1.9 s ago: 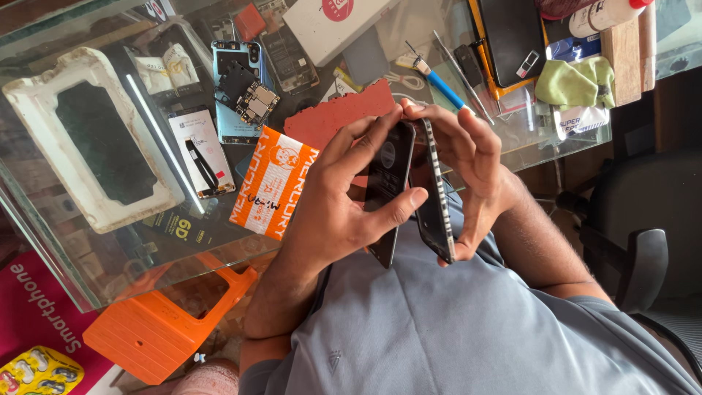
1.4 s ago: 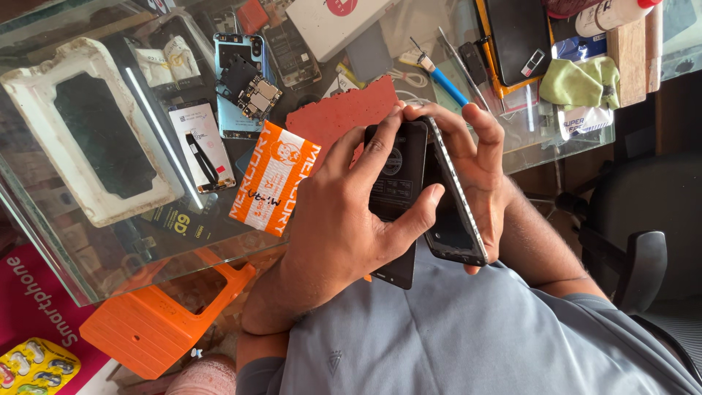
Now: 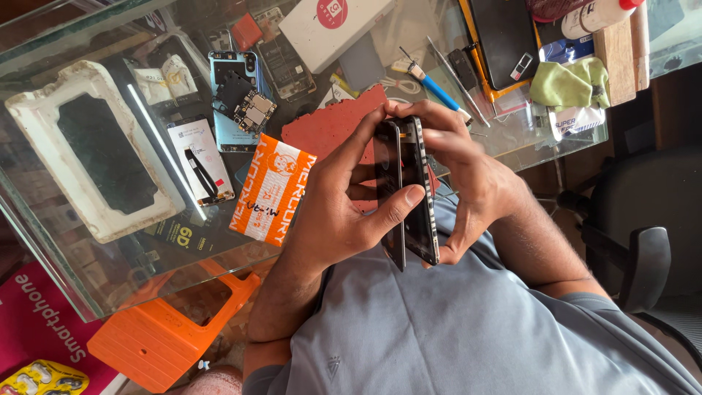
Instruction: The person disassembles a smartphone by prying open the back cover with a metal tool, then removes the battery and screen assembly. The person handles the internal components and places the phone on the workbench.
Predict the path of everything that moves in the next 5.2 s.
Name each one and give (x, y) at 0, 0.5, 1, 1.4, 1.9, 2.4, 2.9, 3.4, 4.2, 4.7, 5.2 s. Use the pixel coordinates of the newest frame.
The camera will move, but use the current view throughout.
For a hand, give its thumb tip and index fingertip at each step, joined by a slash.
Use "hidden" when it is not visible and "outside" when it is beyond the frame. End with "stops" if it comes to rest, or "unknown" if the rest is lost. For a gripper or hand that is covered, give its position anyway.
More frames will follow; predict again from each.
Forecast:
smartphone frame with battery: (421, 191) (430, 189) (436, 189) (436, 189) (431, 188) (423, 188) (400, 190) (396, 188) (392, 209) (393, 206) (395, 194)
left hand: (415, 191)/(382, 104) (432, 193)/(383, 104) (433, 186)/(382, 104) (431, 182)/(384, 105) (433, 182)/(378, 106) (436, 187)/(384, 103) (414, 197)/(385, 102) (377, 180)/(413, 132) (377, 182)/(431, 185) (386, 174)/(428, 188) (394, 173)/(422, 124)
right hand: (423, 260)/(426, 134) (430, 266)/(462, 128) (446, 268)/(467, 118) (447, 270)/(466, 115) (445, 269)/(463, 114) (414, 259)/(458, 123) (402, 263)/(438, 154) (383, 264)/(434, 151) (434, 164)/(423, 147) (426, 161)/(427, 156) (414, 163)/(423, 149)

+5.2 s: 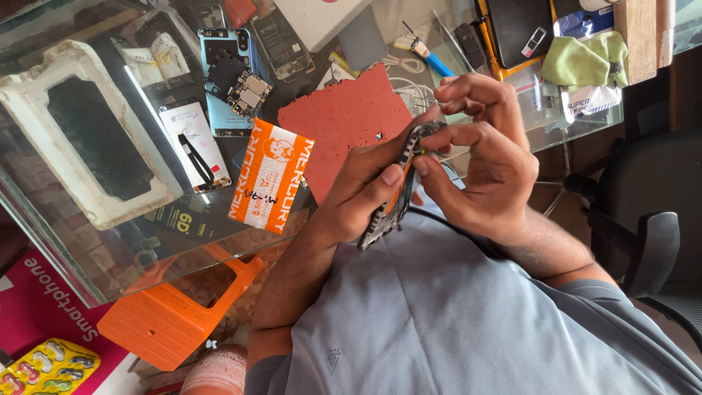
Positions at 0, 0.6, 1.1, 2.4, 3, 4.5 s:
smartphone frame with battery: (397, 189) (412, 131) (414, 135) (404, 188) (361, 128) (342, 146)
black phone screen assembly: hidden (400, 126) (402, 130) hidden hidden (344, 110)
left hand: (397, 167)/(428, 113) (414, 163)/(394, 95) (417, 163)/(397, 96) (387, 154)/(437, 162) (266, 182)/(305, 93) (380, 187)/(328, 98)
right hand: (418, 156)/(428, 142) (418, 159)/(424, 151) (420, 160)/(428, 160) (430, 146)/(417, 121) (440, 126)/(429, 102) (394, 203)/(429, 109)

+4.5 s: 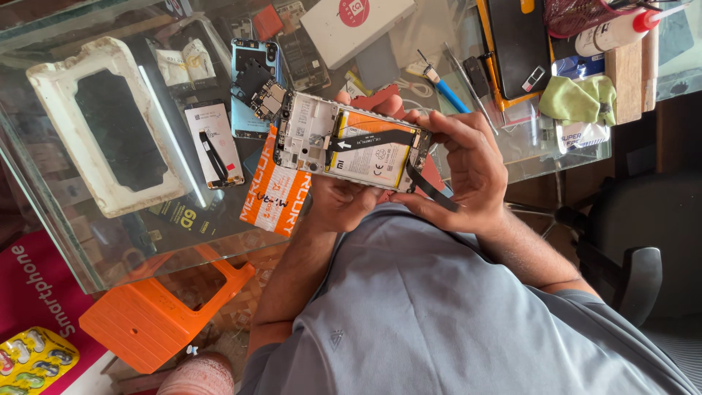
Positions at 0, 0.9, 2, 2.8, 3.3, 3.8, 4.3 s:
smartphone frame with battery: (352, 144) (349, 160) (344, 190) (354, 179) (352, 178) (348, 180) (349, 189)
black phone screen assembly: (356, 111) (350, 124) (356, 149) (360, 136) (358, 135) (354, 137) (355, 145)
left hand: (385, 184)/(342, 99) (392, 190)/(333, 106) (330, 132)/(379, 123) (377, 185)/(357, 113) (367, 178)/(354, 119) (342, 144)/(381, 114) (351, 160)/(373, 108)
right hand: (396, 200)/(434, 113) (391, 212)/(449, 134) (437, 160)/(439, 142) (441, 151)/(438, 146) (433, 154)/(438, 145) (417, 201)/(423, 138) (403, 215)/(427, 135)

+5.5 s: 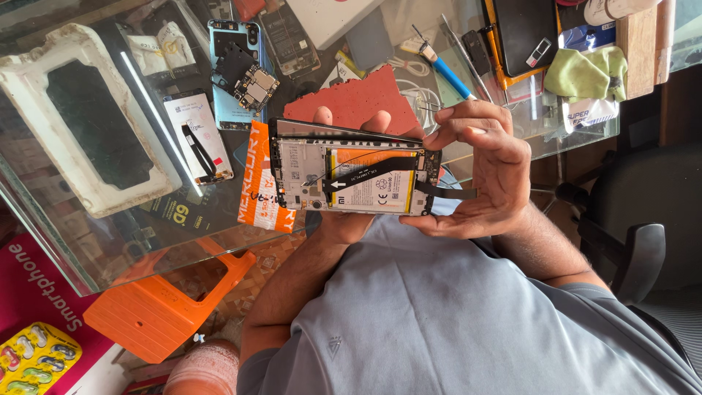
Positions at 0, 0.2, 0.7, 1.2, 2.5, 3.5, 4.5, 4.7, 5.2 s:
smartphone frame with battery: (355, 176) (354, 175) (354, 175) (354, 176) (350, 169) (376, 200) (376, 186) (363, 169) (361, 155)
black phone screen assembly: (347, 133) (347, 133) (348, 131) (347, 132) (344, 126) (366, 178) (369, 150) (353, 123) (342, 105)
left hand: (318, 121)/(378, 119) (318, 121)/(376, 118) (311, 144)/(351, 117) (316, 120)/(375, 119) (375, 213)/(332, 122) (403, 201)/(363, 144) (405, 196)/(368, 124) (395, 186)/(349, 101) (390, 191)/(326, 97)
right hand: (404, 215)/(467, 129) (403, 215)/(468, 129) (401, 212)/(466, 125) (403, 219)/(471, 119) (397, 201)/(439, 133) (437, 141)/(453, 134) (449, 136)/(461, 135) (471, 127)/(467, 118) (394, 193)/(402, 122)

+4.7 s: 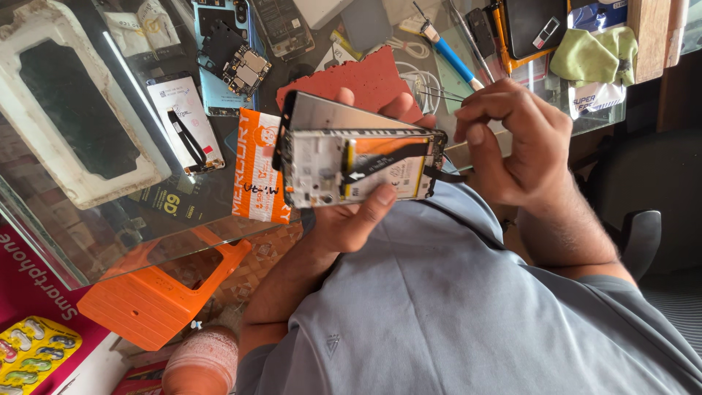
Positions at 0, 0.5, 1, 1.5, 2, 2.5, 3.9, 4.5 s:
smartphone frame with battery: (362, 167) (359, 151) (372, 116) (416, 101) (437, 108) (466, 136) (448, 152) (450, 150)
black phone screen assembly: (351, 117) (339, 98) (327, 89) (367, 124) (367, 133) (371, 137) (376, 139) (377, 140)
left hand: (395, 185)/(346, 93) (390, 191)/(321, 89) (396, 175)/(336, 83) (387, 174)/(362, 85) (384, 204)/(379, 110) (398, 223)/(367, 110) (399, 227)/(364, 112) (399, 229)/(372, 113)
right hand: (476, 121)/(472, 112) (394, 190)/(404, 116) (405, 196)/(400, 113) (450, 172)/(415, 84) (450, 192)/(423, 100) (458, 224)/(424, 142) (437, 237)/(436, 135) (434, 238)/(431, 132)

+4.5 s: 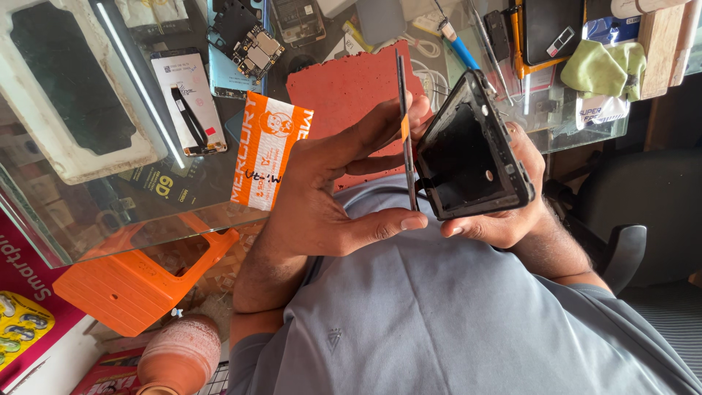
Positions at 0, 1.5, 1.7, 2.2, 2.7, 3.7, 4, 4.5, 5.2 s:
smartphone frame with battery: (472, 149) (461, 147) (457, 148) (459, 144) (416, 153) (360, 168) (377, 179) (389, 182) (395, 186)
black phone screen assembly: (407, 132) (402, 135) (403, 136) (408, 136) (398, 148) (294, 141) (328, 169) (345, 174) (356, 179)
left hand: (419, 225)/(405, 104) (415, 225)/(399, 105) (417, 226)/(402, 108) (417, 227)/(405, 112) (405, 236)/(402, 115) (358, 233)/(379, 123) (384, 245)/(399, 131) (398, 237)/(401, 126) (404, 234)/(411, 130)
right hand: (447, 237)/(454, 130) (447, 237)/(459, 142) (448, 238)/(459, 148) (451, 237)/(460, 153) (417, 235)/(436, 144) (444, 172)/(457, 164) (445, 167)/(460, 158) (450, 155)/(461, 145) (442, 165)/(462, 153)

